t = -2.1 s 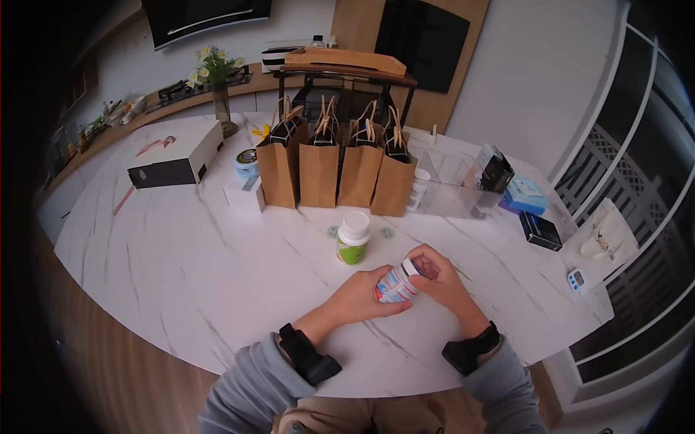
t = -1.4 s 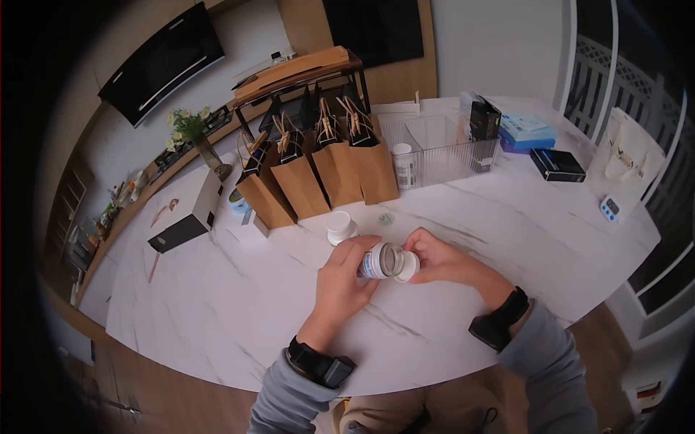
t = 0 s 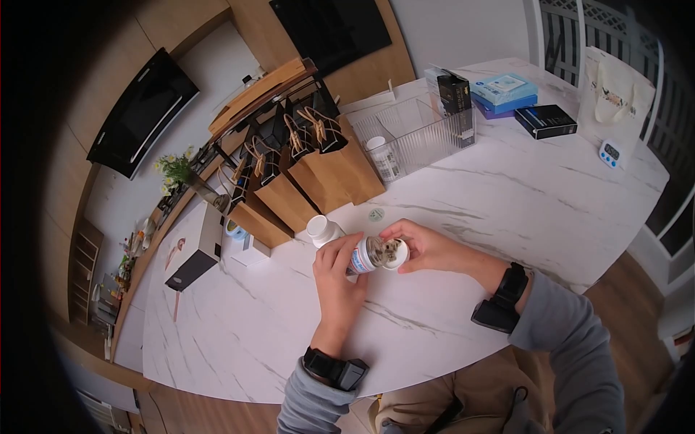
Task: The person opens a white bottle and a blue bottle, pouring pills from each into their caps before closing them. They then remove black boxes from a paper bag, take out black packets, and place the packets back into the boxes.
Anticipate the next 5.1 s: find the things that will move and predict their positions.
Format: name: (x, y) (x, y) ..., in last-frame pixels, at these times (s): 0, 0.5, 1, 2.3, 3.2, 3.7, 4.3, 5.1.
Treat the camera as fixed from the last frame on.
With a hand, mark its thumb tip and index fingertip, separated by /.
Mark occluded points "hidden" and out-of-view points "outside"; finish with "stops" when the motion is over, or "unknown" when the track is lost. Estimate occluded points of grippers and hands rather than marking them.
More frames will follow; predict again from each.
white pill bottle with blue and red label: (364, 256) (352, 254) (339, 264) (370, 261) (375, 265) (376, 263) (367, 267) (369, 272)
white bottle cap with blue top: (395, 254) (395, 241) (397, 236) (393, 236) (393, 241) (394, 227) (378, 244) (382, 239)
bunch of dark capsules: (389, 251) (393, 241) (395, 235) (392, 236) (386, 248) (381, 251) (375, 258) (375, 264)
left hand: (364, 269)/(361, 236) (370, 266)/(343, 234) (366, 265)/(325, 243) (382, 275)/(366, 237) (393, 278)/(373, 242) (392, 275)/(369, 243) (385, 283)/(363, 249) (385, 288)/(363, 254)
right hand: (401, 274)/(381, 237) (403, 262)/(384, 225) (404, 256)/(388, 221) (401, 256)/(384, 215) (397, 263)/(377, 217) (399, 243)/(387, 201) (384, 268)/(371, 221) (384, 248)/(382, 205)

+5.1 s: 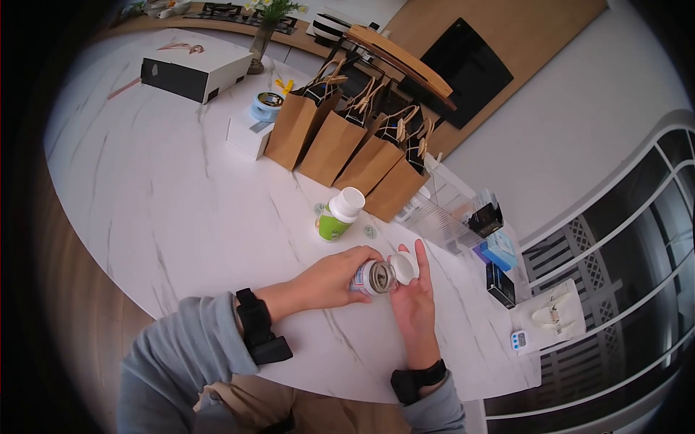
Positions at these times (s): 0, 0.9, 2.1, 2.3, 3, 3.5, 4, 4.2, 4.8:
white pill bottle with blue and red label: (368, 278) (368, 280) (365, 290) (368, 294) (365, 279) (364, 284) (367, 271) (371, 273) (382, 250)
white bottle cap with blue top: (404, 267) (390, 274) (390, 280) (395, 286) (390, 270) (390, 276) (385, 262) (390, 271) (397, 238)
left hand: (368, 300)/(379, 262) (380, 301)/(383, 264) (382, 298)/(381, 270) (380, 299)/(382, 271) (380, 291)/(374, 263) (380, 296)/(373, 266) (377, 293)/(380, 255) (377, 296)/(385, 260) (347, 229)/(335, 178)
right hand: (415, 279)/(417, 244) (387, 287)/(392, 260) (394, 283)/(390, 258) (402, 281)/(390, 264) (403, 273)/(402, 248) (396, 281)/(391, 258) (358, 298)/(374, 253) (362, 294)/(385, 250) (370, 268)/(391, 238)

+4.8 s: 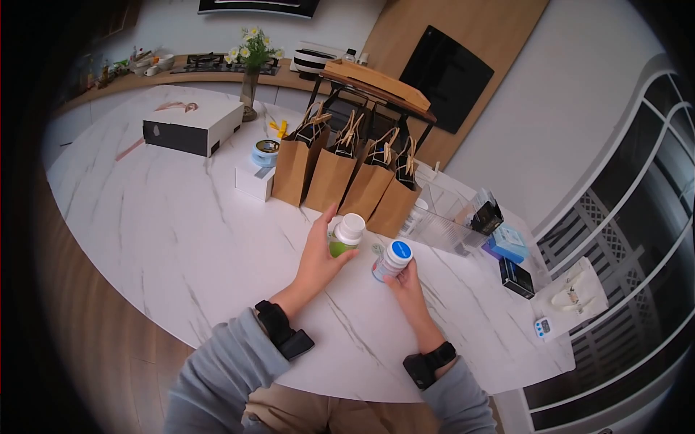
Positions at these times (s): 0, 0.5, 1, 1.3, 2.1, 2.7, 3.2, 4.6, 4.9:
white pill bottle with blue and red label: (390, 264) (400, 242) stops
white bottle cap with blue top: (401, 251) (410, 229) stops
white pill bottle with green label: (343, 241) (371, 284) (374, 294) (375, 296) (375, 302) (375, 299) (375, 301) (370, 269) (374, 270)
plain white bottle cap: (353, 226) (395, 283) (402, 282) (399, 285) (403, 287) (404, 282) (404, 285) (394, 285) (393, 288)
left hand: (353, 250)/(334, 208) (368, 299)/(377, 268) (381, 307)/(381, 288) (381, 307)/(382, 290) (384, 303)/(386, 294) (383, 300)/(385, 292) (384, 301)/(385, 295) (367, 282)/(384, 256) (359, 275)/(394, 263)
right hand: (380, 281)/(396, 252) (405, 276)/(403, 258) (403, 279)/(396, 269) (407, 284)/(401, 258) (425, 282)/(411, 259) (415, 282)/(410, 267) (406, 280)/(403, 270) (386, 297)/(394, 273) (384, 298)/(393, 270)

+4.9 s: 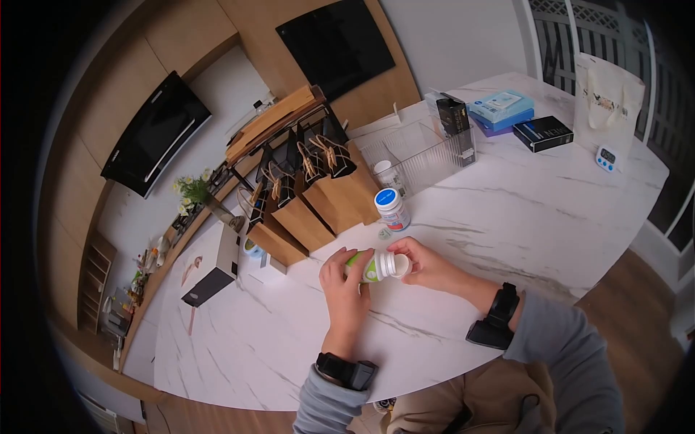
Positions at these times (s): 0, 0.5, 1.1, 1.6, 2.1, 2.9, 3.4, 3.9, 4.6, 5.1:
white pill bottle with green label: (369, 267) (373, 268) (369, 267) (366, 266) (372, 268) (370, 267) (368, 266) (363, 263) (351, 263) (353, 263)
single white tablet: hidden hidden hidden hidden hidden hidden (420, 327) (420, 327) (421, 328) (403, 268)
left hand: (360, 282)/(370, 253) (361, 281)/(381, 258) (356, 279)/(375, 257) (354, 279)/(372, 255) (358, 281)/(379, 257) (357, 281)/(375, 257) (368, 281)/(361, 251) (378, 276)/(355, 250) (369, 270)/(341, 254) (369, 270)/(342, 254)
right hand: (402, 280)/(390, 251) (402, 285)/(387, 258) (403, 284)/(387, 258) (404, 283)/(390, 260) (402, 289)/(387, 265) (404, 287)/(388, 263) (406, 278)/(392, 255) (407, 281)/(393, 259) (430, 333)/(419, 329) (402, 280)/(398, 270)

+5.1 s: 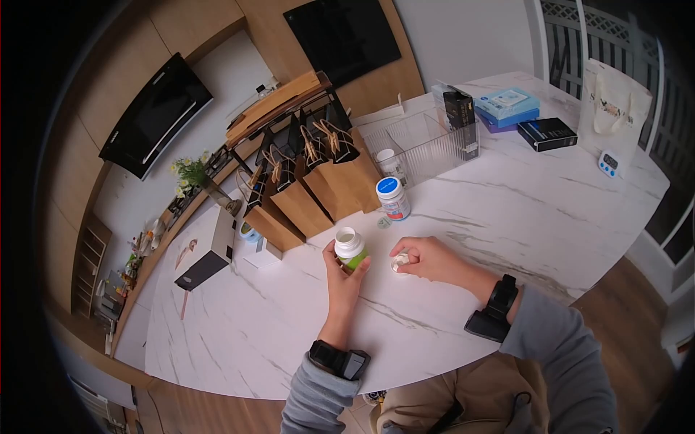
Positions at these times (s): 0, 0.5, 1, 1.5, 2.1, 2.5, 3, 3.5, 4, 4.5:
white pill bottle with green label: (351, 251) (352, 251) (355, 253) (369, 256) (372, 257) (374, 258) (374, 258) (374, 255) (375, 260) (377, 262)
plain white bottle cap: (401, 263) (402, 263) (401, 254) (402, 239) (399, 240) (399, 239) (396, 239) (400, 230) (396, 246) (397, 250)
bunch of white tablets: (400, 261) (401, 261) (401, 253) (401, 239) (394, 244) (391, 243) hidden hidden hidden hidden
left hand: (368, 258)/(340, 241) (369, 259)/(343, 241) (371, 265)/(348, 240) (378, 268)/(365, 238) (381, 274)/(369, 240) (383, 274)/(369, 240) (383, 273)/(369, 239) (380, 272)/(367, 239) (385, 275)/(373, 241) (388, 278)/(378, 242)
right hand: (400, 270)/(397, 260) (402, 271)/(400, 244) (401, 269)/(402, 244) (396, 256)/(402, 232) (397, 260)/(393, 230) (397, 259)/(398, 228) (400, 258)/(389, 226) (399, 245)/(394, 219) (400, 263)/(391, 236) (401, 268)/(389, 241)

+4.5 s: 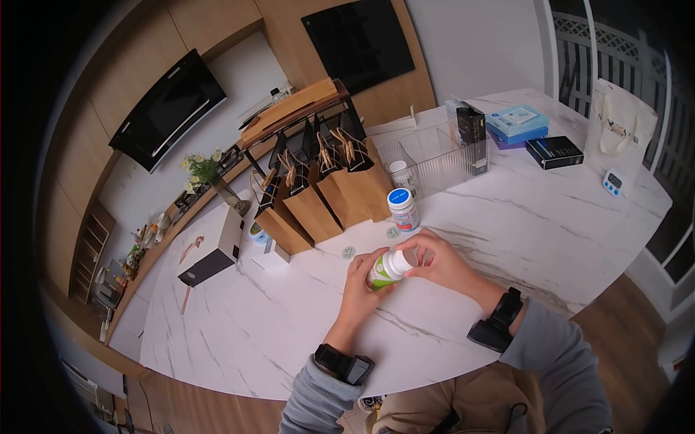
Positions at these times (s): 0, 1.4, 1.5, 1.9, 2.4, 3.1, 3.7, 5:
white pill bottle with green label: (386, 270) (387, 272) (388, 272) (394, 279) (383, 270) (374, 271) (393, 276) (363, 255)
plain white bottle cap: (406, 259) (404, 255) (405, 255) (414, 267) (398, 252) (386, 256) (403, 262) (360, 236)
left hand: (395, 286)/(388, 250) (400, 287)/(389, 256) (399, 287)/(389, 256) (404, 294)/(399, 260) (397, 282)/(383, 252) (386, 285)/(371, 252) (393, 293)/(382, 263) (370, 274)/(357, 264)
right hand: (409, 277)/(399, 250) (413, 264)/(396, 244) (413, 264)/(395, 244) (410, 255)/(406, 263) (409, 260)/(395, 239) (413, 237)/(401, 238) (407, 256)/(405, 253) (387, 289)/(380, 279)

